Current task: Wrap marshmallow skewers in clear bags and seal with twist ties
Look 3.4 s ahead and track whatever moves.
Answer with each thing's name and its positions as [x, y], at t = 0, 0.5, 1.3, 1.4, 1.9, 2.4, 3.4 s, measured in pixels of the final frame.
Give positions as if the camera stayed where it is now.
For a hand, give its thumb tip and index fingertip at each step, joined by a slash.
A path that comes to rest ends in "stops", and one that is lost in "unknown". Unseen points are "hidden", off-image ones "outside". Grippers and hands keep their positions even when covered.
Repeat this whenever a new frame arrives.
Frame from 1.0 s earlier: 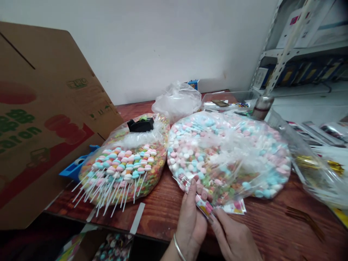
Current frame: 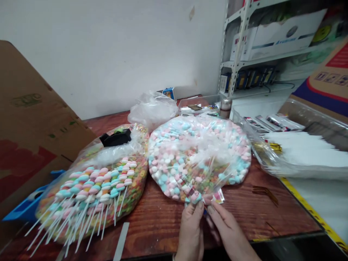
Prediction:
marshmallow skewer with blue end: [190, 192] [209, 187] [207, 182] [206, 181] [222, 188] [228, 179] [224, 177]
clear printed candy bag: [191, 194] [210, 189] [208, 185] [207, 183] [222, 188] [228, 179] [224, 177]
gold twist tie: [270, 226] [270, 226] [253, 206] [251, 203] [240, 190] [219, 191] [218, 192]
left hand: [203, 200]/[208, 193] [221, 201]/[225, 197] [214, 196]/[213, 193] [213, 196]/[212, 193] [207, 195]/[215, 194] [215, 193]/[220, 188] [218, 192]/[223, 194]
right hand: [207, 208]/[201, 206] [222, 204]/[221, 214] [273, 218]/[274, 224] [266, 210]/[269, 218] [250, 189]/[247, 191] [228, 195]/[225, 195] [223, 195]/[222, 200]

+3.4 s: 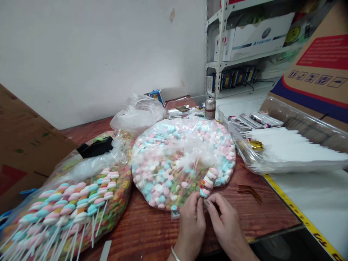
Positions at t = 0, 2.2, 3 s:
right hand: [207, 202]/[206, 207] [203, 211]/[202, 216] [197, 214]/[196, 221]

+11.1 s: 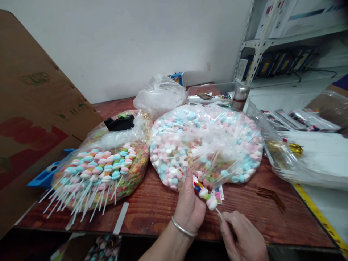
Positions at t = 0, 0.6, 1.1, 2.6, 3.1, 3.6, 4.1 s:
pink and white marshmallow skewer: [206, 196] [204, 187] [206, 190] [206, 189] [208, 188] [209, 189] [206, 187]
clear printed candy bag: [195, 183] [189, 169] [191, 173] [194, 174] [195, 175] stops
left hand: [189, 167]/[196, 175] [183, 167]/[193, 161] [192, 165]/[198, 171] [196, 166]/[201, 173] [195, 167]/[205, 178] [199, 167]/[199, 166] [204, 171]/[206, 174]
right hand: [221, 223]/[219, 223] [221, 205]/[222, 219] [223, 217]/[219, 211] [221, 214]/[216, 211] [222, 204]/[221, 222] [222, 205]/[215, 220] [216, 209]/[213, 212]

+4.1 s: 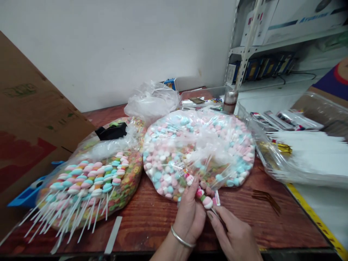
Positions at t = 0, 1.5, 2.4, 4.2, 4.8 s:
pink and white marshmallow skewer: [201, 194] [202, 198] [203, 194] [200, 188] [211, 194]
clear printed candy bag: [191, 182] [192, 181] [196, 182] [201, 189] [211, 195]
left hand: [198, 178]/[200, 181] [195, 174]/[195, 174] [193, 172]/[197, 170] [214, 205]/[216, 197] unknown
right hand: [212, 218]/[209, 221] [215, 224]/[212, 224] [213, 212]/[211, 223] [216, 206]/[209, 207] [268, 213]/[264, 211]

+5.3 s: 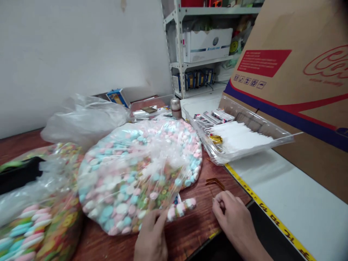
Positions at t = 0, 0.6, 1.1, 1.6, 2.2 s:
pink and white marshmallow skewer: [181, 209] [195, 195] [194, 196] [192, 194] [184, 189]
clear printed candy bag: [181, 209] [195, 195] [194, 196] [192, 194] [184, 189]
gold twist tie: [212, 195] [184, 211] [178, 204] [181, 212] [180, 209]
left hand: [163, 223]/[172, 210] [179, 216]/[183, 203] [179, 219]/[180, 204] [175, 214]/[181, 210] [178, 205]/[181, 209]
right hand: [217, 199]/[219, 208] [190, 218]/[191, 231] [188, 219]/[189, 232] [190, 216]/[190, 229] [182, 211]/[182, 217]

